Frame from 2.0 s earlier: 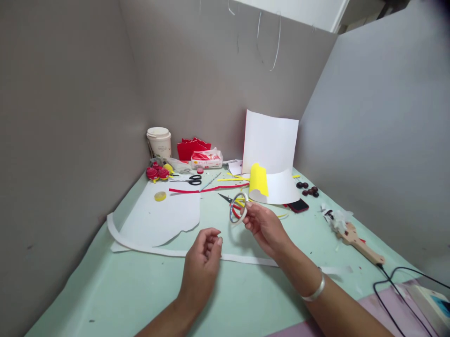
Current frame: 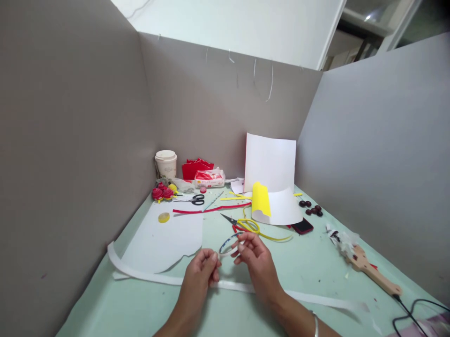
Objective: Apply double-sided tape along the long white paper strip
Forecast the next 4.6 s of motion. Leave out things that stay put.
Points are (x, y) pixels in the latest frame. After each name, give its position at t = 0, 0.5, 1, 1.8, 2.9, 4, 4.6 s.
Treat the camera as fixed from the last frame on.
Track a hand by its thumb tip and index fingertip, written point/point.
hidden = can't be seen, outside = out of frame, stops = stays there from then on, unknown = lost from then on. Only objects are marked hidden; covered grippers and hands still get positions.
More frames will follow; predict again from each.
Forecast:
roll of white double-sided tape: (231, 244) (236, 245) (235, 260) (249, 308) (274, 322) stops
left hand: (220, 252)/(218, 264) (209, 242)/(206, 256) (212, 255)/(206, 272) (206, 281)/(202, 295) (204, 278)/(201, 293) stops
right hand: (239, 244)/(238, 241) (230, 255)/(227, 244) (245, 254)/(239, 257) (263, 315)/(247, 322) (255, 291)/(242, 292) stops

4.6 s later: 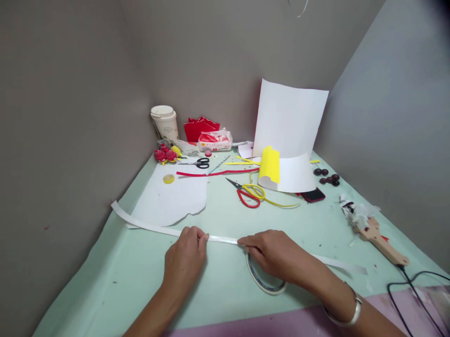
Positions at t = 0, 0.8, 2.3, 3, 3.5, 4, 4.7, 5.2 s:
left hand: (203, 235)/(202, 245) (204, 236)/(203, 243) (207, 240)/(216, 243) (207, 241)/(218, 243) (211, 241)/(215, 244) (210, 244)/(220, 245) (214, 246)/(225, 244) (214, 249)/(228, 243)

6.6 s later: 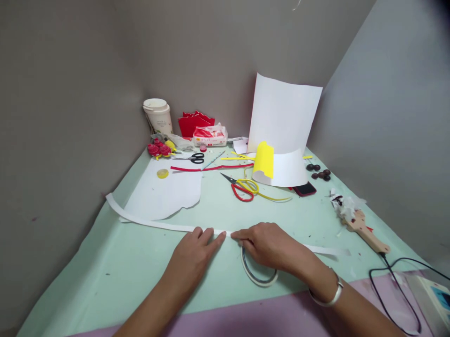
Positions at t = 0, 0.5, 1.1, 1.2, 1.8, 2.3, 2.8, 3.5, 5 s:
roll of white double-sided tape: (259, 265) (263, 260) (270, 258) (270, 257) (273, 257) (276, 247) (275, 244) (250, 247) (228, 251)
long white paper strip: (221, 232) (216, 232) (210, 235) (210, 234) (212, 234) (210, 233) (208, 235) (199, 235) (208, 236)
scissors with red and yellow handles: (239, 185) (239, 185) (239, 185) (239, 185) (239, 185) (239, 185) (239, 185) (239, 185) (279, 292)
left hand: (205, 248)/(224, 233) (209, 251)/(229, 233) (220, 251)/(232, 234) (220, 252)/(233, 234) (228, 252)/(237, 234) (225, 252)/(239, 235) (223, 254)/(239, 233) (237, 244)/(239, 238) (231, 230)/(233, 236)
right hand: (245, 241)/(231, 238) (249, 239)/(236, 233) (257, 234)/(241, 233) (257, 234)/(242, 233) (260, 234)/(255, 239) (269, 229)/(261, 232) (270, 227)/(261, 228) (240, 237)/(231, 229) (282, 280)/(263, 273)

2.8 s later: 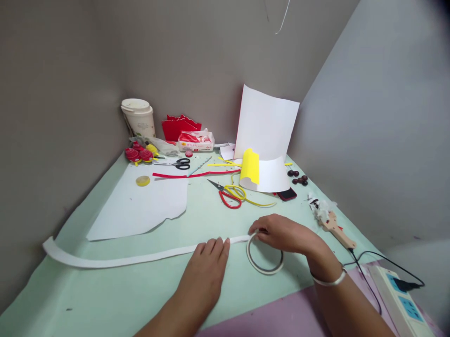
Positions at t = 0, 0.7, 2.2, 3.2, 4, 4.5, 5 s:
roll of white double-sided tape: (265, 252) (242, 258) (219, 265) (215, 262) (214, 263) (213, 262) (205, 258)
long white paper strip: (196, 248) (187, 250) (198, 250) stops
scissors with red and yellow handles: (226, 193) (226, 193) (272, 302) (251, 296) (243, 288) (240, 286) (265, 280)
left hand: (213, 268)/(229, 243) (228, 256)/(230, 248) (222, 241)/(224, 247) (220, 239)/(221, 244) (219, 238)/(220, 245) (219, 238)/(220, 245) (214, 234)/(215, 240)
right hand: (260, 235)/(250, 236) (232, 248)/(222, 241) (275, 289)/(255, 284) (255, 271)/(235, 286) (250, 266)/(229, 278) (248, 268)/(226, 280) (254, 271)/(244, 263)

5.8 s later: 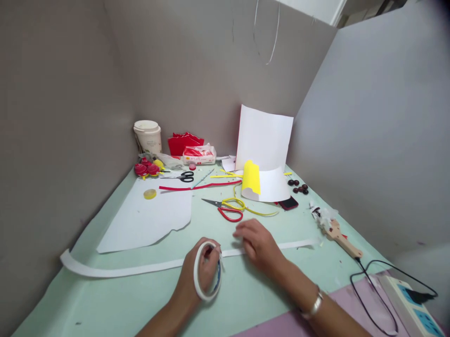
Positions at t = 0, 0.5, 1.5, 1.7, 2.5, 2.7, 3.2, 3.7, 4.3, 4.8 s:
roll of white double-sided tape: (207, 271) (208, 271) (173, 262) (216, 309) (240, 335) (238, 334) (232, 333) (225, 333) (225, 334) (231, 336)
left hand: (219, 245)/(220, 252) (220, 246)/(221, 253) (197, 232)/(200, 249) (229, 259)/(223, 280) (226, 292)/(225, 272) (223, 290)/(222, 272) (215, 289)/(217, 271) (207, 290)/(206, 273) (210, 289)/(209, 275) (217, 289)/(220, 265)
right hand: (245, 236)/(231, 233) (246, 259)/(233, 259) (247, 259)/(233, 258) (245, 260)/(231, 254) stops

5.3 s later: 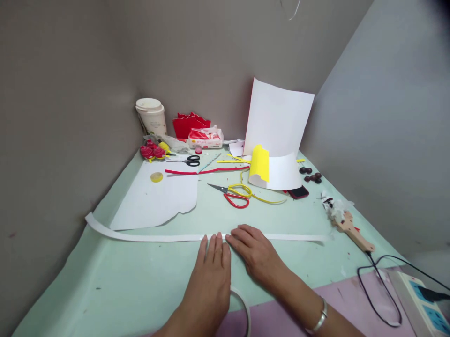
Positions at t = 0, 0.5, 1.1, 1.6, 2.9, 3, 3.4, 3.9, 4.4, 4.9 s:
roll of white double-sided tape: (233, 313) (231, 311) (226, 306) (223, 301) (225, 292) (225, 287) (224, 274) (230, 269) (224, 264) (192, 236)
left hand: (224, 273)/(226, 244) (218, 269)/(224, 244) (211, 265)/(214, 242) (207, 263)/(209, 244) (207, 263)/(210, 249) (207, 262)/(210, 245) (204, 257)/(212, 246) (219, 241)/(224, 248) (220, 236)/(220, 244) (204, 214)/(205, 212)
right hand: (241, 246)/(227, 236) (245, 244)/(230, 237) (250, 240)/(238, 237) (254, 238)/(243, 239) (224, 242)/(218, 246) (223, 241)/(217, 245) (218, 240)/(216, 246) (218, 236)/(219, 248) (218, 236)/(215, 246) (219, 240)/(217, 244)

